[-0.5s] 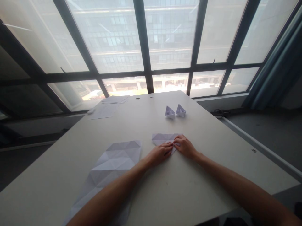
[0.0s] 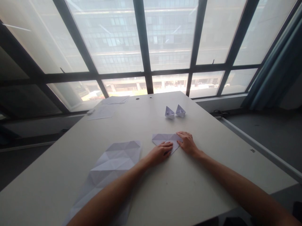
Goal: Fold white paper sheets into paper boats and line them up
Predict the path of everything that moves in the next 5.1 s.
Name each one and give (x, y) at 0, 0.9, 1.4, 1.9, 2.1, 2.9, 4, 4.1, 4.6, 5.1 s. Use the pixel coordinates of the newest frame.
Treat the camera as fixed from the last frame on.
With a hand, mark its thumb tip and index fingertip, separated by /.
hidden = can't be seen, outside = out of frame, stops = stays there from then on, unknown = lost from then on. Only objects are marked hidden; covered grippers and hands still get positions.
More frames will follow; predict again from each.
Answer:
left hand: (170, 153)/(176, 149) (171, 152)/(174, 140) (170, 152)/(170, 144) (171, 152)/(171, 142) stops
right hand: (179, 140)/(176, 134) (178, 144)/(172, 142) (175, 147)/(171, 144) (172, 150)/(170, 141) (171, 150)/(170, 140) (170, 148)/(171, 139) (174, 143)/(175, 136) stops

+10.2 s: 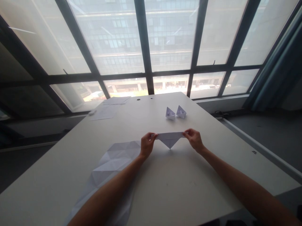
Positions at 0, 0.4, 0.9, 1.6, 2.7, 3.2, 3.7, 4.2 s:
folded white paper sheet: (170, 139) (171, 141) (172, 146) (171, 147) (171, 147) (171, 147) (171, 147) hidden
left hand: (157, 134)/(157, 136) (157, 135)/(158, 136) (172, 153)/(172, 142) stops
right hand: (183, 132)/(184, 133) (183, 133)/(183, 135) (181, 139)/(181, 137) (169, 151)/(169, 140) (172, 147)/(173, 138) (172, 147)/(173, 138) unknown

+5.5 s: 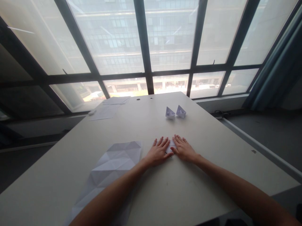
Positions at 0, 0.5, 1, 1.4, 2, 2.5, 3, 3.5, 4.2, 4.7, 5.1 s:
right hand: (171, 148)/(173, 138) (172, 147)/(174, 137) (170, 150)/(168, 139) (172, 147)/(170, 139) (175, 143)/(172, 143) (175, 144)/(174, 144) (175, 146)/(174, 144) (177, 142)/(175, 144) (176, 143)/(175, 143) (176, 146)/(174, 140) (178, 142)/(176, 136)

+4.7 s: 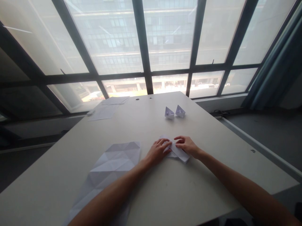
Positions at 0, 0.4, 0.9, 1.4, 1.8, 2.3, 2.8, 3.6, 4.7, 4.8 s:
folded white paper sheet: (174, 149) (174, 144) (173, 144) (172, 142) (170, 141) (170, 141) (170, 139) (169, 140) stops
left hand: (171, 150)/(173, 143) (167, 145)/(170, 142) (168, 145)/(170, 142) (170, 145)/(166, 142) (166, 143)/(165, 139) (164, 140)/(165, 137) (161, 137)/(163, 137) (166, 141)/(164, 138) (166, 145)/(168, 142) (167, 146)/(168, 142)
right hand: (176, 146)/(174, 140) (177, 142)/(176, 136) (180, 133)/(176, 137) (175, 141)/(168, 142) (174, 140)/(176, 139) (177, 137)/(174, 137) (182, 135)/(176, 135) (175, 140)/(175, 133) (174, 144)/(173, 140) (175, 144)/(173, 140)

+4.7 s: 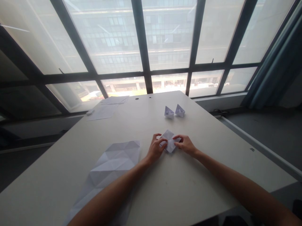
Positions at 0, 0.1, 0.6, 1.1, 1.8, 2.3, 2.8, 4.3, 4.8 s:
folded white paper sheet: (168, 141) (169, 141) (169, 143) (170, 146) (171, 146) (172, 146) (172, 147) (174, 147) (173, 142)
left hand: (166, 144)/(168, 142) (167, 145)/(168, 142) (166, 146)/(170, 146) (168, 147)/(172, 149) (166, 150)/(174, 152) (162, 153)/(175, 153) (162, 153)/(172, 154) (169, 151)/(172, 150) (167, 142)/(169, 143)
right hand: (174, 143)/(173, 140) (174, 143)/(173, 140) (174, 146)/(169, 145) (173, 147)/(172, 148) (174, 148)/(174, 150) (174, 148)/(175, 150) (173, 149)/(173, 150) (175, 143)/(172, 145) (181, 140)/(175, 139)

